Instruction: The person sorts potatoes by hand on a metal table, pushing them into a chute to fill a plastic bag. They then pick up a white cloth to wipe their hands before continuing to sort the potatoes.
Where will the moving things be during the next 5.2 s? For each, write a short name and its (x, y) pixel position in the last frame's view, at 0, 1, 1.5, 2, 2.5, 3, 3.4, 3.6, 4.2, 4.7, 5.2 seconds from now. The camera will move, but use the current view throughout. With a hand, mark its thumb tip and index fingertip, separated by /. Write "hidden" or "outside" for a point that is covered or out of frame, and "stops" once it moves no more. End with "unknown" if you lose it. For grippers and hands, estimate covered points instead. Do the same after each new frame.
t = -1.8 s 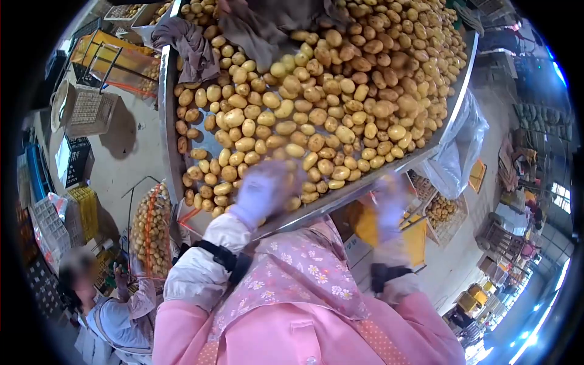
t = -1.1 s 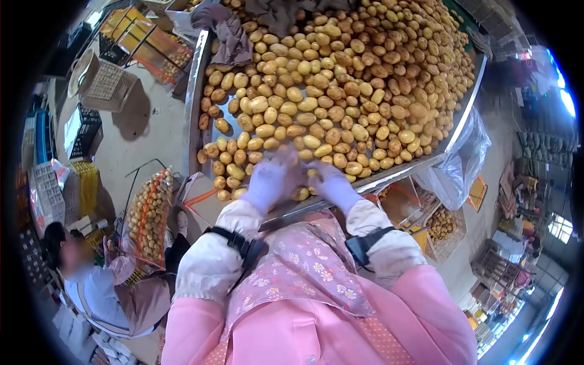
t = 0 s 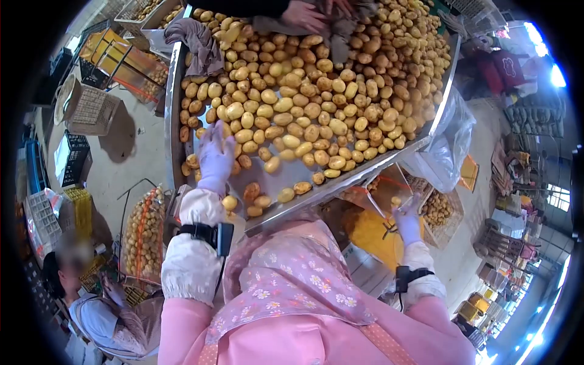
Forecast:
small yellow potato: hidden (261, 159) (452, 241) hidden hidden hidden hidden hidden hidden hidden hidden
blemished brown potato: hidden hidden hidden hidden hidden (211, 139) (447, 199) hidden hidden hidden hidden
left hand: (242, 144)/(231, 129) (215, 118)/(213, 105) (273, 184)/(273, 158) (280, 199)/(291, 185) (211, 123)/(209, 109) (224, 141)/(215, 132) (241, 171)/(233, 149) (272, 191)/(268, 164) (198, 169)/(198, 162) (248, 175)/(250, 157) (251, 186)/(248, 161)
right hand: (393, 203)/(405, 188) (259, 146)/(254, 137) (463, 239)/(469, 234) (295, 148)/(297, 126) (249, 92)/(254, 68) (328, 167)/(328, 153) (435, 190)/(448, 185) (381, 168)/(389, 158) (230, 152)/(229, 139) (343, 109)/(341, 108) (297, 136)/(303, 124)

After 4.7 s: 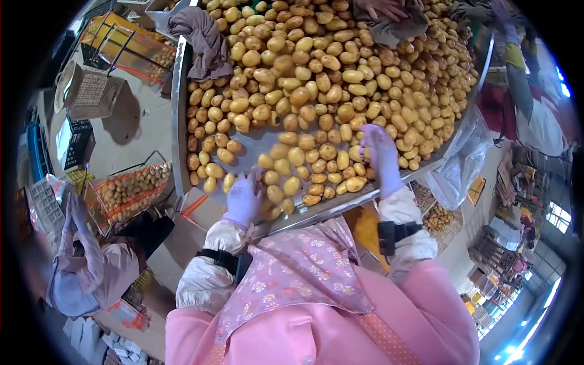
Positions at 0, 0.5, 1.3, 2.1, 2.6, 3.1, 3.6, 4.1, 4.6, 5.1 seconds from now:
left hand: (260, 187)/(262, 168) (261, 197)/(259, 173) (296, 219)/(304, 205) (274, 121)/(276, 117) (303, 191)/(304, 179) (286, 206)/(289, 183) (207, 142)/(201, 129) (267, 220)/(276, 201) (249, 155)/(249, 141) (275, 150)/(267, 141)
right hand: (364, 129)/(361, 126) (312, 150)/(320, 137) (307, 193)/(306, 184) (288, 178)/(301, 153) (332, 199)/(340, 187) (318, 166)/(331, 146) (255, 109)/(261, 78) (309, 193)/(309, 170) (271, 133)/(267, 127) (338, 172)/(328, 180)

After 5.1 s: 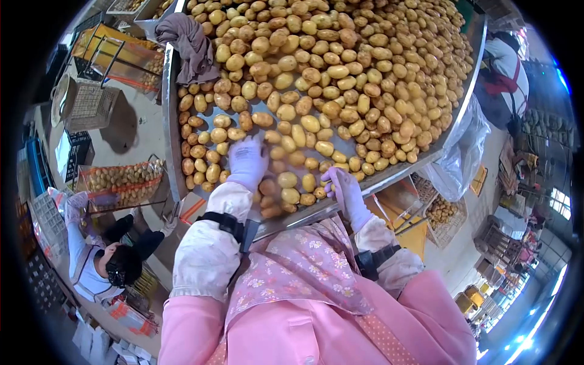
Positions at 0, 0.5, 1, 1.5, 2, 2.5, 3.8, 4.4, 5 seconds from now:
small yellow potato: (329, 186) (403, 205) hidden hidden hidden hidden hidden hidden hidden
left hand: (268, 150)/(259, 141) (246, 224)/(254, 210) (243, 190)/(235, 169) (234, 165)/(235, 152) (277, 202)/(280, 183) (272, 181)/(277, 159) (252, 214)/(257, 195) (254, 146)/(248, 129) (238, 133)/(241, 114)
right hand: (332, 168)/(323, 178) (393, 199)/(400, 190) (286, 185)/(276, 162) (278, 153)/(269, 129) (330, 180)/(330, 171) (305, 183)/(305, 159) (286, 182)/(280, 159) (300, 117)/(298, 96) (280, 131)/(276, 118)

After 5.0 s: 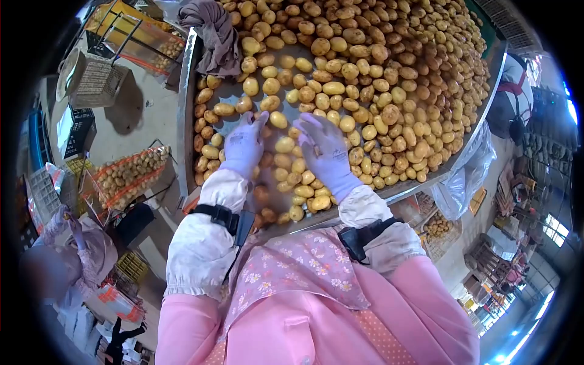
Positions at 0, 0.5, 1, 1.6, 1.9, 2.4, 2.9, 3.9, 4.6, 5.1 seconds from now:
small yellow potato: hidden hidden hidden (297, 172) (405, 221) hidden hidden hidden hidden hidden
left hand: (258, 134)/(263, 115) (322, 193)/(331, 173) (319, 216)/(327, 190) (262, 163)/(262, 145) (282, 164)/(285, 147) (248, 184)/(248, 170) (247, 163)/(241, 148) (240, 168)/(240, 156) (289, 185)/(294, 165) (254, 159)/(257, 140)
right hand: (307, 141)/(304, 127) (363, 188)/(359, 182) (334, 191)/(331, 184) (302, 179)/(307, 169) (401, 224)/(406, 217) (297, 160)/(292, 145) (309, 178)/(308, 163) (270, 131)/(266, 121) (329, 184)/(347, 162) (286, 86)/(296, 56)

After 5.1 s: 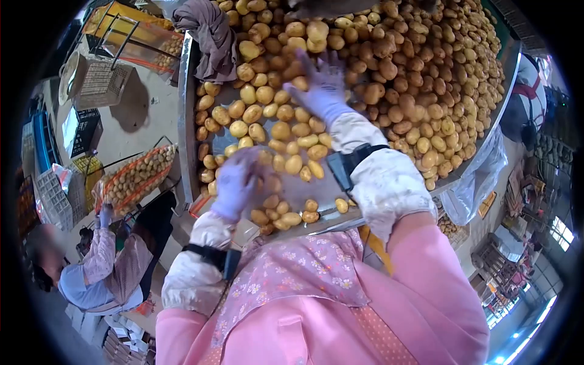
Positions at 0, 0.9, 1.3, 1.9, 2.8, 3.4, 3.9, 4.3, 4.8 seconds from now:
golden brown potato: hidden hidden (223, 162) (369, 237) hidden hidden hidden hidden hidden
left hand: (256, 169)/(259, 150) (232, 164)/(228, 146) (225, 165)/(222, 148) (333, 241)/(338, 219) (251, 146)/(247, 128) (253, 209)/(256, 188) (292, 211)/(300, 198) (307, 219)/(310, 196) (286, 157)/(296, 136)
right hand: (289, 91)/(299, 58) (330, 185)/(325, 175) (310, 193)/(307, 187) (381, 228)/(371, 224) (321, 89)/(338, 66) (351, 206)/(355, 182) (312, 164)/(309, 154) (320, 195)/(320, 183) (389, 189)/(394, 176)

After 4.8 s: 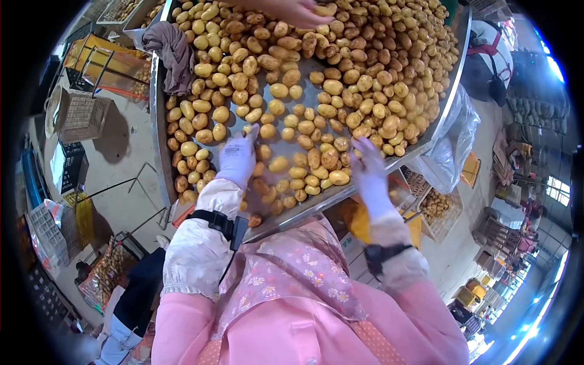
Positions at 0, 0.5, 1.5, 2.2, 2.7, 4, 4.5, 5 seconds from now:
left hand: (249, 147)/(255, 126) (221, 165)/(218, 144) (285, 172)/(285, 165) (315, 181)/(313, 170) (328, 214)/(333, 193) (216, 197)/(216, 185) (285, 206)/(291, 181) (260, 171)/(257, 154)
right hand: (352, 156)/(354, 142) (291, 117)/(289, 107) (300, 149)/(297, 141) (333, 178)/(329, 167) (394, 186)/(398, 175) (345, 151)/(344, 137) (314, 185)/(309, 180) (291, 164)/(298, 140)

